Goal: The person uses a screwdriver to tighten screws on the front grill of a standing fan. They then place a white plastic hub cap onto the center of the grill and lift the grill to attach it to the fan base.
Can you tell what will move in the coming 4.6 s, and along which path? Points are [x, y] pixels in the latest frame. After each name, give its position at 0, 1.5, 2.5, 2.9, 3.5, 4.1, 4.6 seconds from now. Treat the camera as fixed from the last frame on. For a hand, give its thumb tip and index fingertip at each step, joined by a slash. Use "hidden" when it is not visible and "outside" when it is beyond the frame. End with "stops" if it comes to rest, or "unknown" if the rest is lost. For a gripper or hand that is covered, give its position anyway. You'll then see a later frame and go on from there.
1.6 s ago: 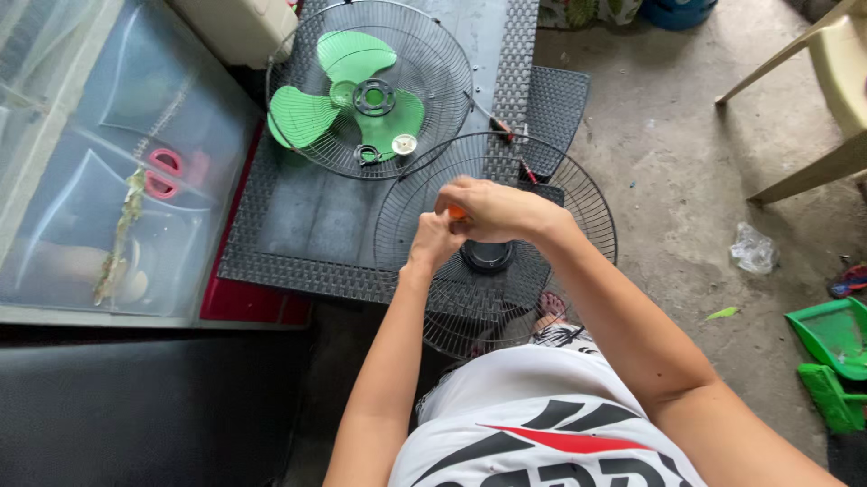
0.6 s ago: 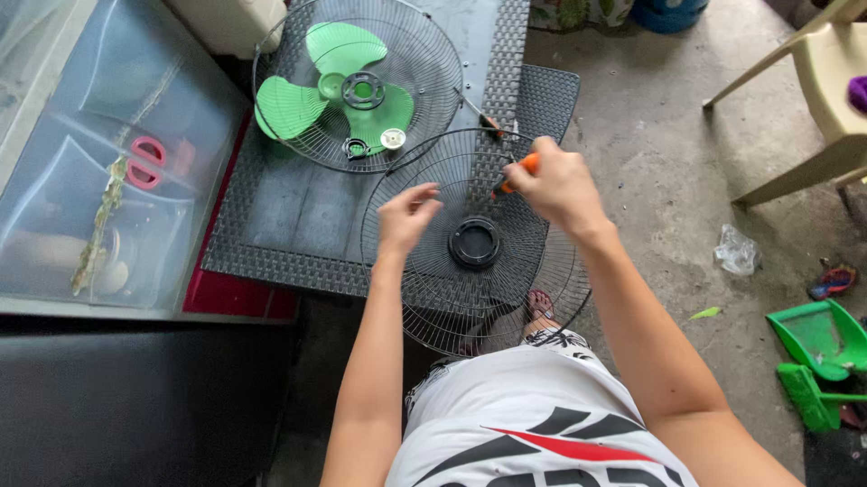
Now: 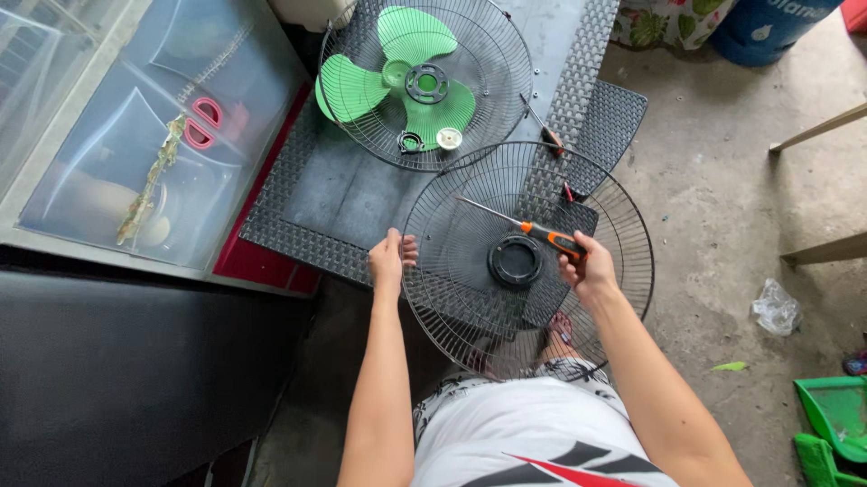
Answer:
black wire front fan grill with solid hub: [516, 261] [544, 250] stops
left hand: [397, 232]/[410, 238] [520, 249]/[513, 246] [541, 268]/[525, 248] [530, 265]/[523, 250] [550, 279]/[522, 248] stops
right hand: [579, 234]/[561, 241] [557, 219]/[559, 196] [554, 268]/[548, 265] [556, 266]/[558, 262] [552, 270]/[552, 264] stops

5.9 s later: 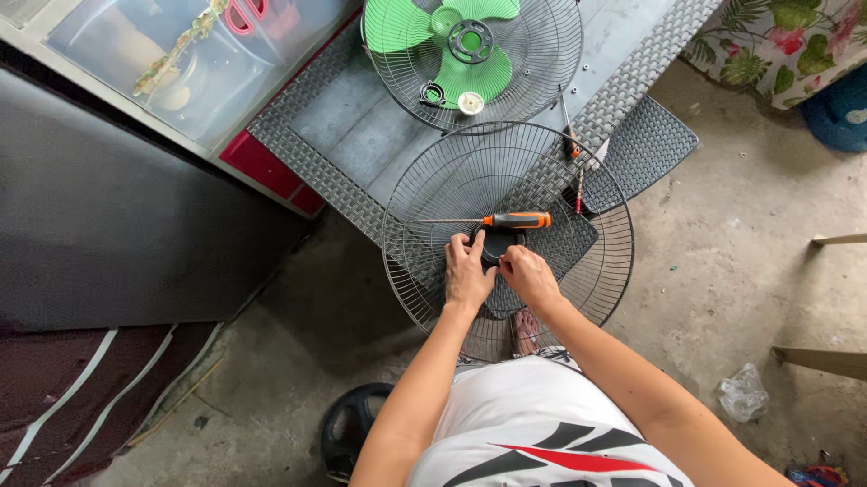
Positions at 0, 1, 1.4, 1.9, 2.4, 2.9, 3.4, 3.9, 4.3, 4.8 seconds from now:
large orange and black screwdriver: [494, 221] [432, 208] [460, 226] [460, 226] [460, 226] [460, 226] [460, 226] [461, 217] [535, 206] [553, 210]
left hand: [494, 271]/[480, 231] [432, 223]/[427, 224] [482, 259]/[471, 213] [487, 263]/[477, 223] [484, 263]/[475, 225] [479, 266]/[475, 226] [479, 265]/[466, 233] [451, 232]/[461, 226] [487, 226]/[483, 210] [490, 253]/[487, 249]
right hand: [502, 264]/[510, 261] [499, 248]/[502, 246] [500, 250]/[501, 245] [496, 262]/[495, 249] [492, 261]/[490, 250] [490, 262]/[494, 249] [488, 253]/[490, 247] [501, 239]/[499, 240] [547, 192]/[563, 180] [554, 197]/[584, 183]

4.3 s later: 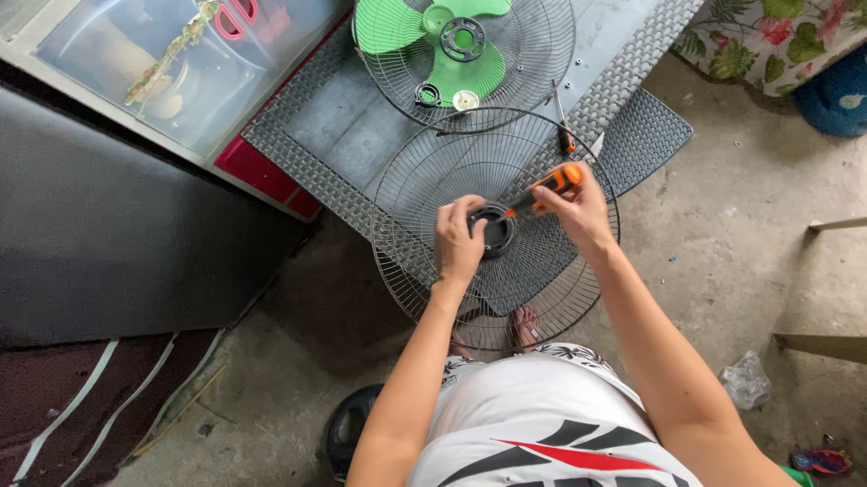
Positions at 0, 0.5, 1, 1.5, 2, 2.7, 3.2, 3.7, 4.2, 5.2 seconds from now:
large orange and black screwdriver: [526, 202] [544, 205] [541, 203] [535, 204] [539, 204] [542, 205] [540, 202] [541, 208] [537, 213] [514, 227]
left hand: [480, 224]/[475, 209] [484, 252]/[481, 248] [490, 250]/[485, 254] [478, 244]/[480, 246] [480, 252]/[477, 252] [476, 251]/[477, 256] [481, 251]/[477, 253] [478, 252]/[478, 249] [484, 253]/[481, 251] [483, 258]/[483, 250]
right hand: [537, 188]/[552, 176] [545, 193]/[573, 177] [537, 197]/[564, 178] [535, 203]/[560, 180] [536, 202]/[561, 180] [538, 200]/[565, 182] [533, 202]/[560, 181] [534, 211]/[559, 184] [529, 220]/[554, 189] [510, 245]/[520, 211]

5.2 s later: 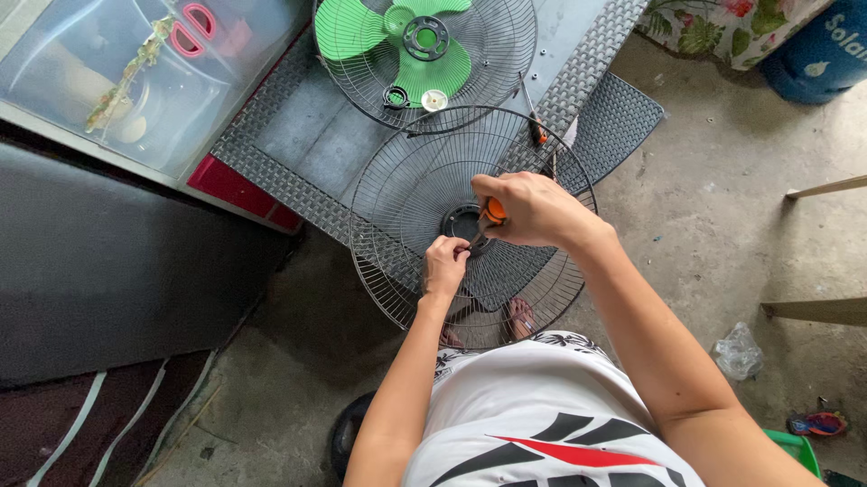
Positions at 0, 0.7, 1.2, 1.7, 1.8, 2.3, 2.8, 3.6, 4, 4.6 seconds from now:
large orange and black screwdriver: [488, 218] [472, 224] [479, 218] [485, 213] [487, 218] [478, 205] [487, 203] [486, 203] [486, 203] [478, 199]
left hand: [467, 252]/[465, 244] [478, 236]/[468, 231] [475, 237]/[465, 230] [479, 233]/[476, 232] [482, 237]/[479, 233] [478, 231]/[476, 225] [479, 235]/[479, 227] [482, 235]/[479, 229] [480, 237]/[481, 229] [475, 234]/[477, 227]
right hand: [487, 236]/[493, 201] [453, 246]/[442, 202] [428, 226]/[457, 205] [472, 234]/[498, 209] [467, 237]/[503, 214] [464, 221]/[477, 200] [462, 209]/[492, 197] [460, 210]/[489, 198] [460, 212]/[491, 202] [470, 216]/[483, 191]

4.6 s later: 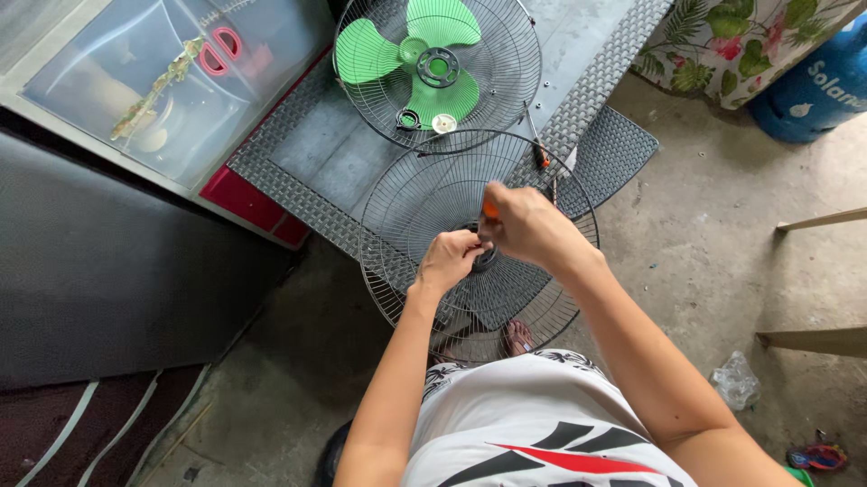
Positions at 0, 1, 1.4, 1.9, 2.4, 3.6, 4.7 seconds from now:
large orange and black screwdriver: [489, 215] [490, 258] [500, 261] [513, 264] [516, 281] [476, 323] [601, 131]
left hand: [484, 249]/[487, 242] [484, 266]/[487, 259] [484, 266]/[484, 257] [447, 254]/[449, 243] [466, 267]/[465, 261] [469, 276]/[461, 261] [477, 253]/[475, 253]
right hand: [482, 229]/[496, 206] [489, 263]/[507, 256] [486, 267]/[486, 244] [530, 263]/[544, 261] [524, 294]/[525, 276] [467, 323]/[465, 319] [607, 150]/[616, 143]

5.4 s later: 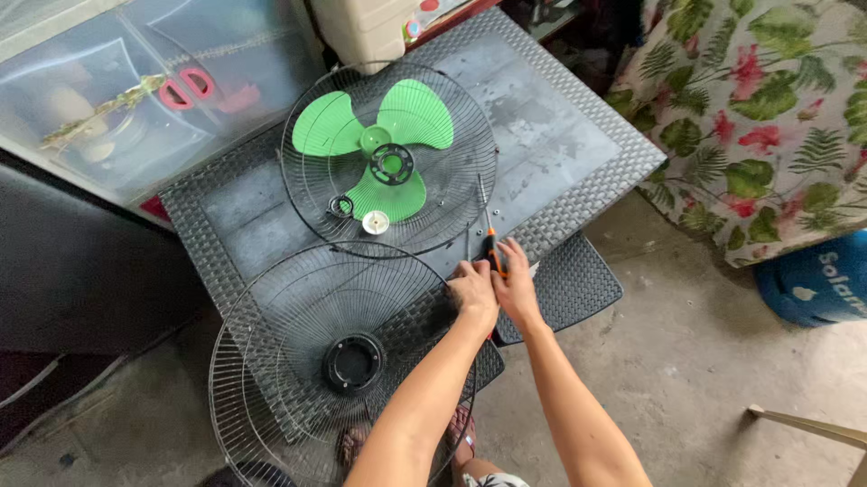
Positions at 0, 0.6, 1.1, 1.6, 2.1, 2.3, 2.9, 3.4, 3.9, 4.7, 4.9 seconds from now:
black wire front fan grill with solid hub: [352, 364] [352, 364] [352, 353] [349, 349] [349, 348] [350, 348] [354, 350] [354, 348] [365, 352] [366, 346] [367, 345]
small black and orange screwdriver: [467, 254] [465, 301] [366, 340] [355, 359] [353, 361] [337, 375] hidden hidden hidden hidden hidden
left hand: [485, 297]/[474, 272] [469, 314]/[454, 296] [342, 384]/[332, 368] [345, 376]/[338, 368] [343, 375]/[337, 368] [344, 375]/[338, 367] [347, 371]/[343, 368] [345, 369]/[342, 368] [354, 361]/[348, 349] [361, 368]/[356, 368] [358, 364]/[352, 363]
right hand: [493, 276]/[501, 245] [458, 310]/[458, 285] [352, 352]/[355, 340] [342, 375]/[344, 355] [341, 375]/[341, 359] [330, 387]/[327, 374] [334, 380]/[325, 356] [331, 379]/[335, 377] [345, 377]/[342, 359] [357, 371]/[353, 357] [357, 378]/[355, 375]

